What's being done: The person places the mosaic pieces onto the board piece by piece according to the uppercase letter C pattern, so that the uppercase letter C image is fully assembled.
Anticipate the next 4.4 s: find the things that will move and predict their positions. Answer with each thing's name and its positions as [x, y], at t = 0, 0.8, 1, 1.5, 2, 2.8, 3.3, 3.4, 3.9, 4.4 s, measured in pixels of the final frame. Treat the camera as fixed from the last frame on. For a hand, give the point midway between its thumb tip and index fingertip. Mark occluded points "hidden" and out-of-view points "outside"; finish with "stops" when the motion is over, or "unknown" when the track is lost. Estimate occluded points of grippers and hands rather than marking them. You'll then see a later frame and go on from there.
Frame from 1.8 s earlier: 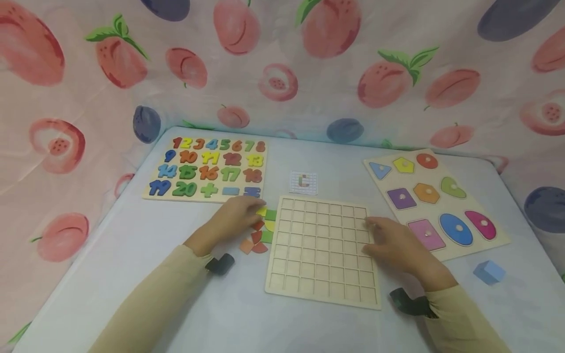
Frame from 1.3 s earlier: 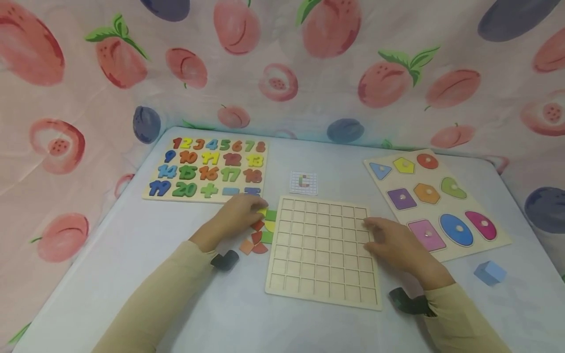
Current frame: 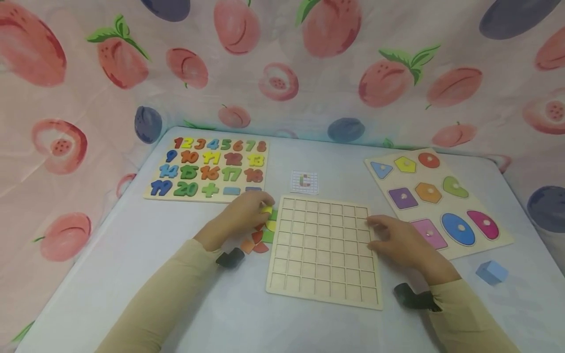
yellow mosaic piece: [267, 209] [284, 211] [288, 212] [301, 214] [308, 214] stops
left hand: [272, 211] [289, 210] [294, 211] [306, 214] [313, 215] [317, 217] [315, 217] [314, 216] [294, 210] [271, 209]

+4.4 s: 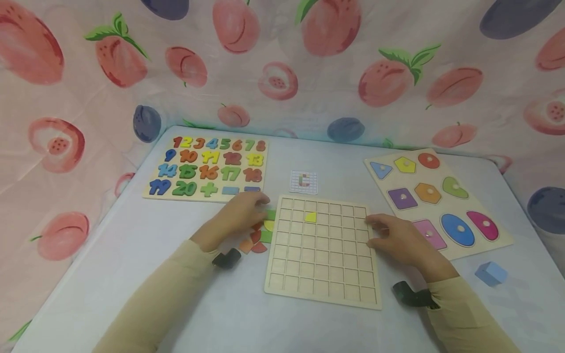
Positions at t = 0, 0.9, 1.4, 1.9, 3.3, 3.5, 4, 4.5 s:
red square mosaic piece: hidden [256, 223] [257, 223] [257, 221] [299, 220] [305, 220] [317, 218] [322, 219]
left hand: [270, 209] [260, 220] [260, 221] [259, 220] [301, 219] [307, 220] [319, 217] [324, 218]

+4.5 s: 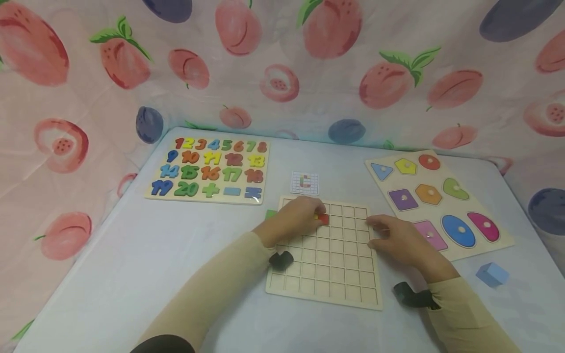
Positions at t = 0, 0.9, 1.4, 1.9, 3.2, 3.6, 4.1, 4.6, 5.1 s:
left hand: [325, 218] [325, 217] [325, 217] [324, 217] [302, 213] [285, 212] [270, 217] [268, 224] [269, 224]

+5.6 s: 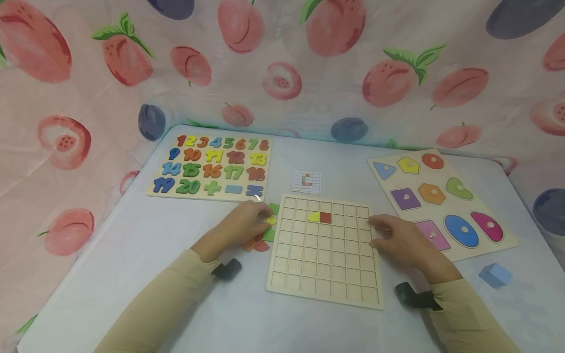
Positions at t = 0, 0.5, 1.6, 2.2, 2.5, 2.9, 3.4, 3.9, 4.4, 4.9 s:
yellow mosaic piece: [271, 220] [270, 219] [271, 219] [269, 218] [266, 217] [275, 211] [304, 211] [325, 216] [338, 218] [339, 220]
left hand: [273, 221] [272, 219] [274, 219] [269, 218] [267, 217] [277, 211] [306, 210] [326, 213] [339, 216] [339, 216]

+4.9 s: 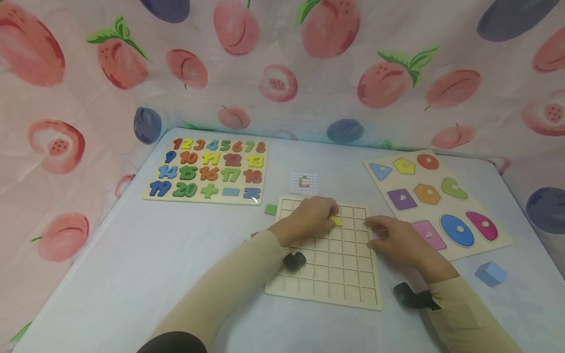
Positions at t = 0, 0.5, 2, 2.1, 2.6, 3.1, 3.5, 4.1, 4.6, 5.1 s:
green square mosaic piece: [270, 209] [270, 209] hidden hidden [271, 209] [271, 212] [270, 214] [269, 219] [275, 218] [289, 224]
left hand: [336, 217] [335, 217] [288, 205] [283, 205] [273, 207] [271, 211] [271, 214] [270, 219] [278, 219] [289, 222]

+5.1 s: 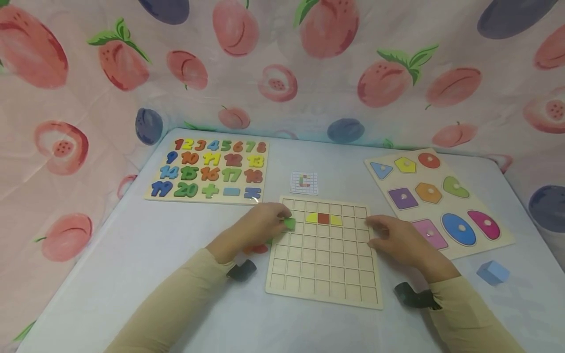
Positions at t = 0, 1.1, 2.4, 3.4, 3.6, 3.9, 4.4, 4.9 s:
green square mosaic piece: [290, 224] [306, 228] stops
left hand: [290, 222] [308, 226] [312, 225] [282, 219] [274, 221] [270, 227] stops

